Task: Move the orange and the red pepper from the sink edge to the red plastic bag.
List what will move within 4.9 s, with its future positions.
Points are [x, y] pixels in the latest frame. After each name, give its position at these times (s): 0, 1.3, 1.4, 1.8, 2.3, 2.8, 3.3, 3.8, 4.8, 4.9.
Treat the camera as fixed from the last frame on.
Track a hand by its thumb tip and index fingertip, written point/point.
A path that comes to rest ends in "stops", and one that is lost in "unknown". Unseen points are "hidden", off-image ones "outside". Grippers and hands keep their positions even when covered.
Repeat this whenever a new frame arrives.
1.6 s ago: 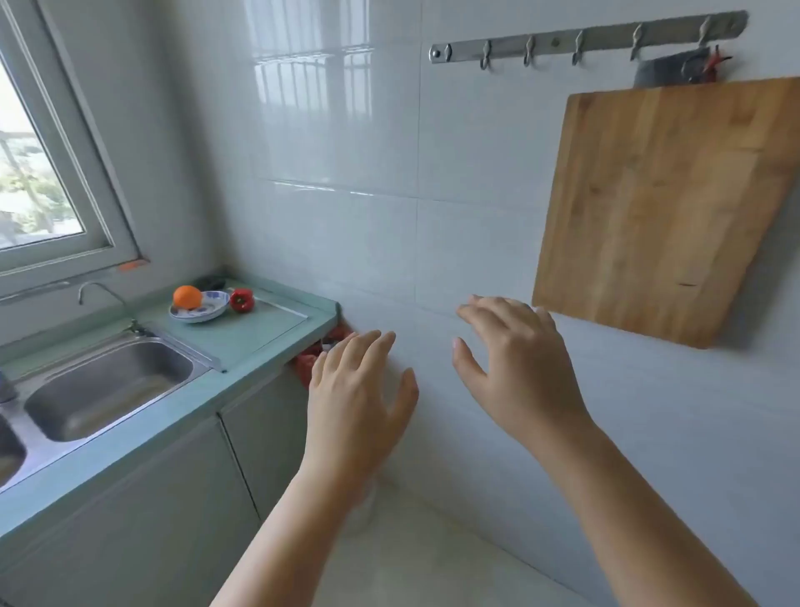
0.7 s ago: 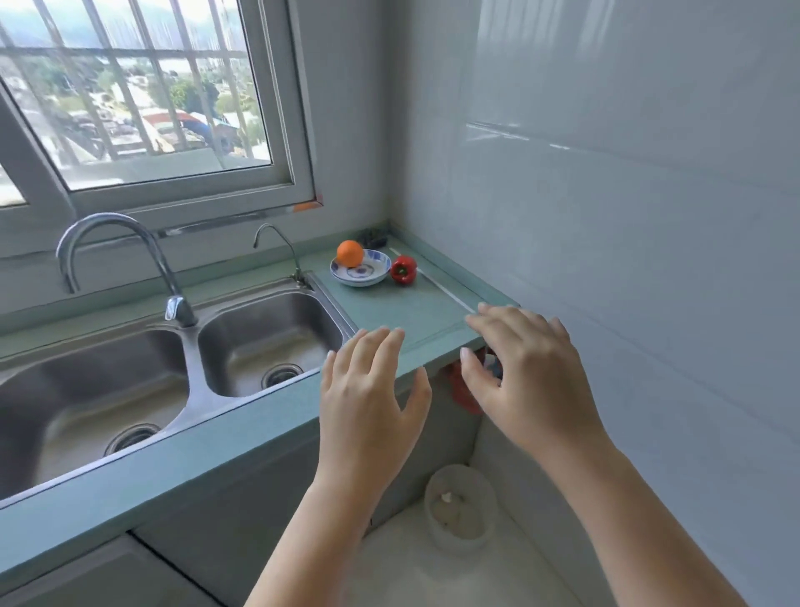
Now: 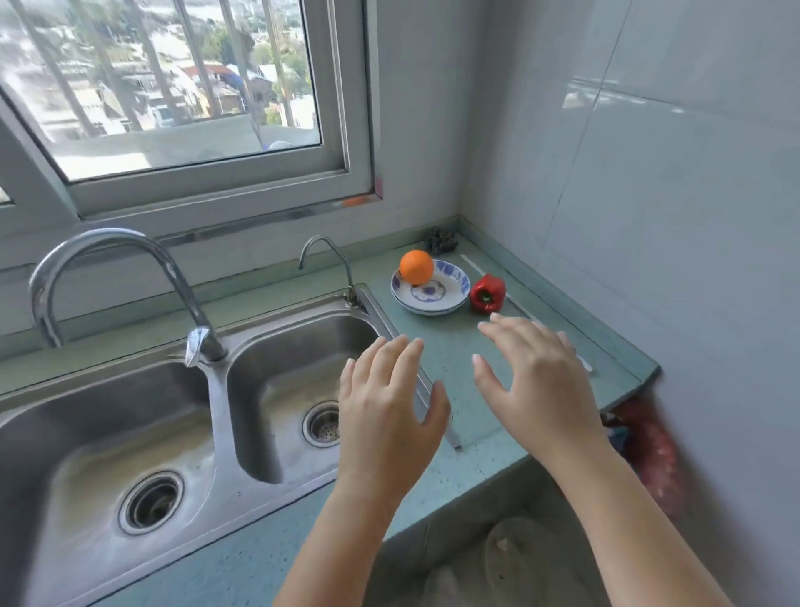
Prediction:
orange: [416, 267] [420, 262] [419, 266] [419, 269] [424, 269] [402, 283] [357, 359] outside hidden hidden
red bell pepper: [488, 294] [488, 289] [489, 289] [488, 288] [490, 290] [473, 274] [434, 325] outside hidden hidden
left hand: [433, 380]/[416, 345] [432, 274]/[421, 261] [431, 276]/[419, 257] [433, 275]/[414, 251] [439, 273]/[416, 250] [421, 290]/[391, 261] [393, 364]/[337, 334] outside unknown
right hand: [480, 353]/[481, 329] [481, 291]/[488, 271] [480, 291]/[487, 270] [477, 293]/[485, 266] [477, 294]/[488, 267] [458, 282]/[470, 248] [425, 339]/[421, 295] outside/[342, 594] unknown

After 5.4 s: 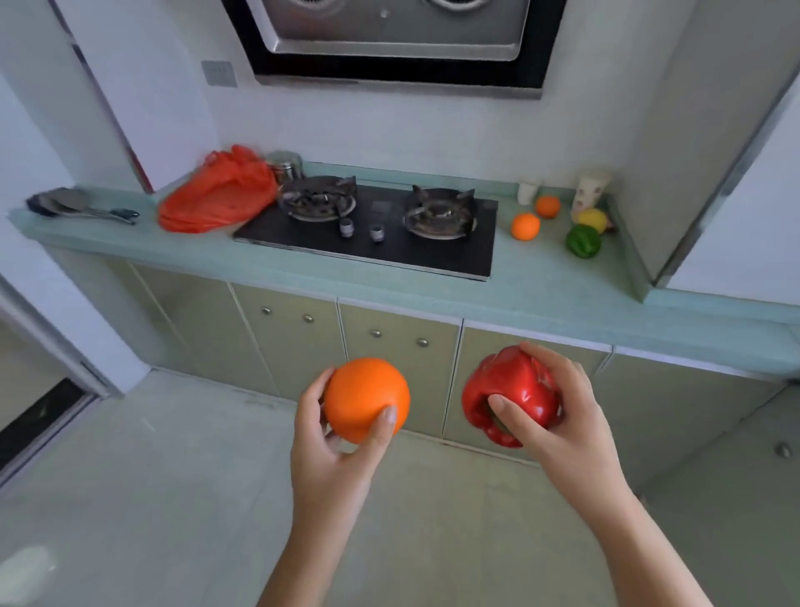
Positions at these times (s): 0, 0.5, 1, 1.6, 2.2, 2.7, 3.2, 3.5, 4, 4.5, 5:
orange: [366, 399] [144, 300] [94, 262] [125, 181] [155, 158] [184, 164] [211, 177] [223, 182] [229, 181] stops
red bell pepper: [510, 395] [244, 284] [172, 239] [182, 171] [207, 163] [222, 167] [241, 181] [251, 186] stops
left hand: [396, 420]/[346, 367] [157, 301]/[114, 275] [104, 261]/[65, 242] [132, 181]/[106, 163] [161, 155]/[146, 145] [186, 157]/[181, 154] [214, 173]/[207, 166] [225, 179]/[219, 172] [229, 178]/[225, 172] [232, 178]/[224, 169] [217, 173]/[213, 163]
right hand: [486, 405]/[518, 349] [211, 287]/[220, 238] [144, 236]/[149, 200] [162, 163]/[168, 137] [188, 152]/[201, 136] [204, 158]/[215, 143] [224, 171]/[238, 160] [233, 176]/[249, 168] [235, 180]/[250, 170] [236, 179]/[251, 169] [227, 172]/[239, 162]

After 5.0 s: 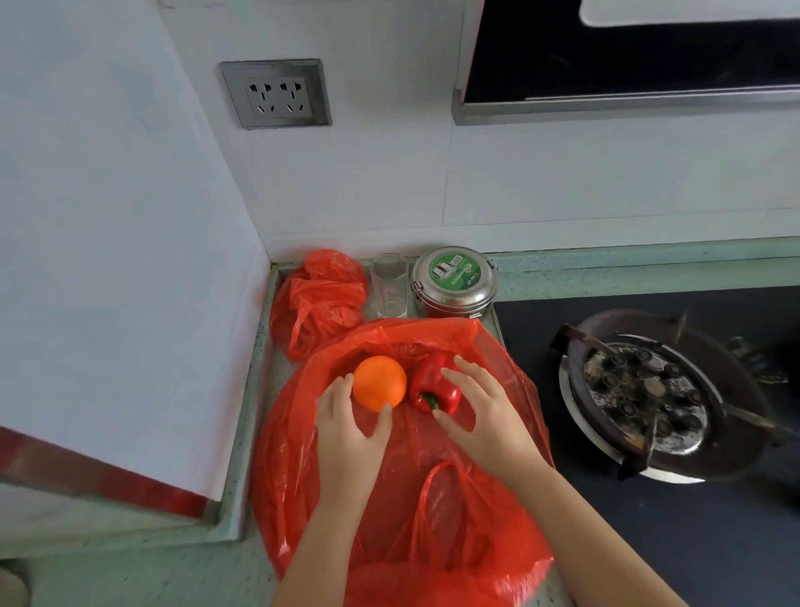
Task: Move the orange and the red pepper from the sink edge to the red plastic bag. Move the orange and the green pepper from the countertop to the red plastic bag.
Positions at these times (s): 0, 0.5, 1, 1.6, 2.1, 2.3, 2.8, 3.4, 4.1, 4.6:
left hand: [386, 405]/[351, 371] [516, 489]/[497, 446] outside unknown
right hand: [433, 409]/[439, 363] [579, 500]/[573, 453] outside unknown

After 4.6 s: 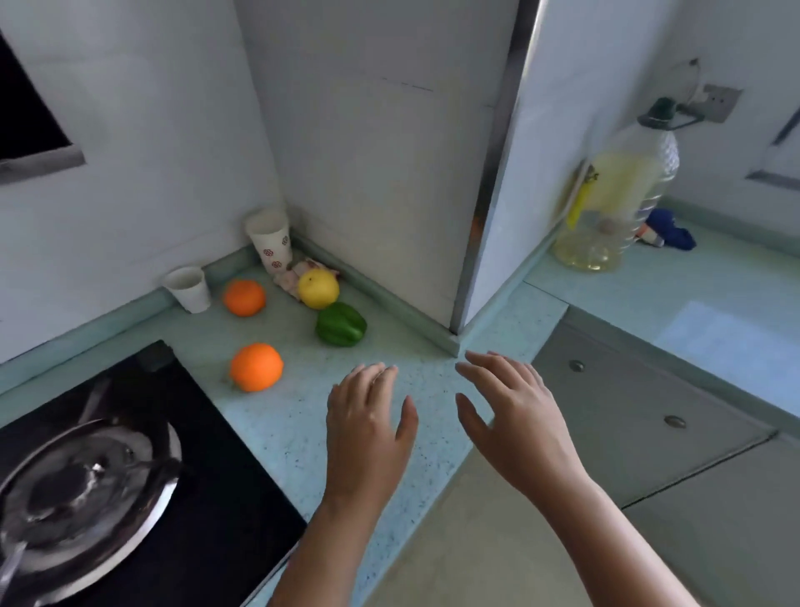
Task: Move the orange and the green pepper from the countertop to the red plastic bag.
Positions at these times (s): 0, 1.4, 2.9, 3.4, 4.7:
orange: [256, 367] [257, 358] [245, 348] [119, 574] hidden
green bell pepper: [340, 324] [332, 321] [295, 305] [199, 442] hidden
left hand: [406, 395]/[391, 371] [284, 367]/[251, 343] [282, 348]/[216, 331] [195, 524]/[67, 542] unknown
right hand: [462, 394]/[459, 372] [326, 334]/[327, 303] [291, 332]/[280, 283] [205, 473]/[170, 408] unknown

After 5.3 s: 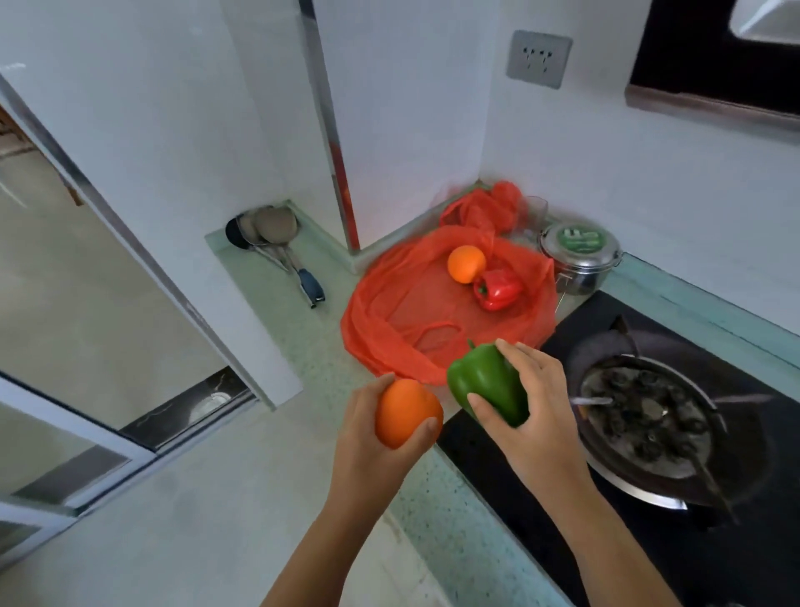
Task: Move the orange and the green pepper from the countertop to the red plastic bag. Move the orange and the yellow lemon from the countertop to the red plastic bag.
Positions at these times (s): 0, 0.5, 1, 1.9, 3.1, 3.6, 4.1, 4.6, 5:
orange: [408, 413] [427, 329] [412, 273] [428, 269] [424, 275] [424, 275] hidden hidden hidden
green bell pepper: [488, 384] [496, 339] [455, 291] [461, 301] [461, 302] [461, 302] hidden hidden hidden
left hand: [439, 420]/[399, 375] [443, 334]/[426, 295] [420, 272]/[420, 255] [433, 271]/[437, 252] [424, 314]/[446, 297] [388, 538]/[441, 521] outside unknown
right hand: [466, 395]/[493, 338] [475, 347]/[508, 303] [439, 291]/[471, 269] [441, 300]/[471, 283] [449, 344]/[483, 344] outside unknown

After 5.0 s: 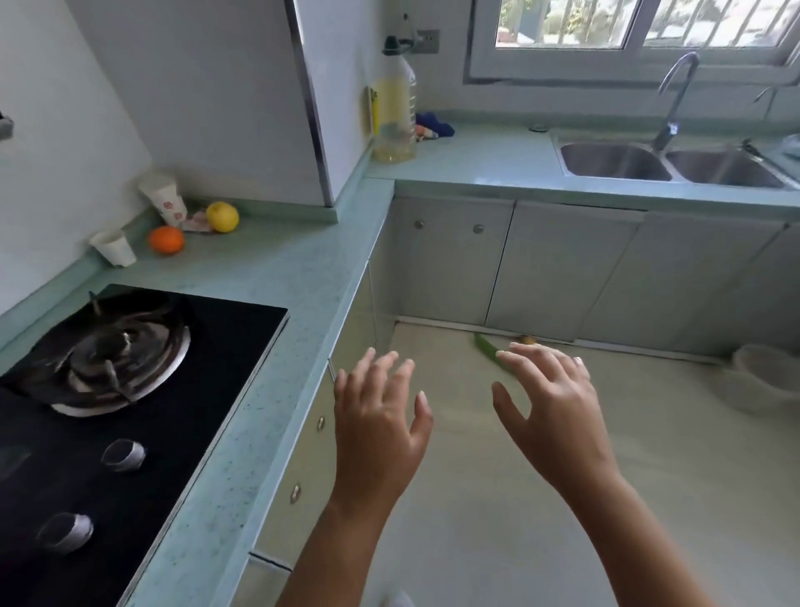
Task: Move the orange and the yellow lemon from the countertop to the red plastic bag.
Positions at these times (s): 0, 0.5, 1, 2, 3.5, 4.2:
left hand: [417, 391]/[407, 367] [410, 286]/[404, 274] [432, 199]/[422, 196] [289, 189]/[279, 195] [193, 247]/[169, 237] [193, 248]/[165, 236]
right hand: [501, 381]/[502, 360] [463, 272]/[465, 263] [480, 178]/[479, 177] [310, 166]/[306, 168] [218, 226]/[207, 210] [213, 228]/[203, 212]

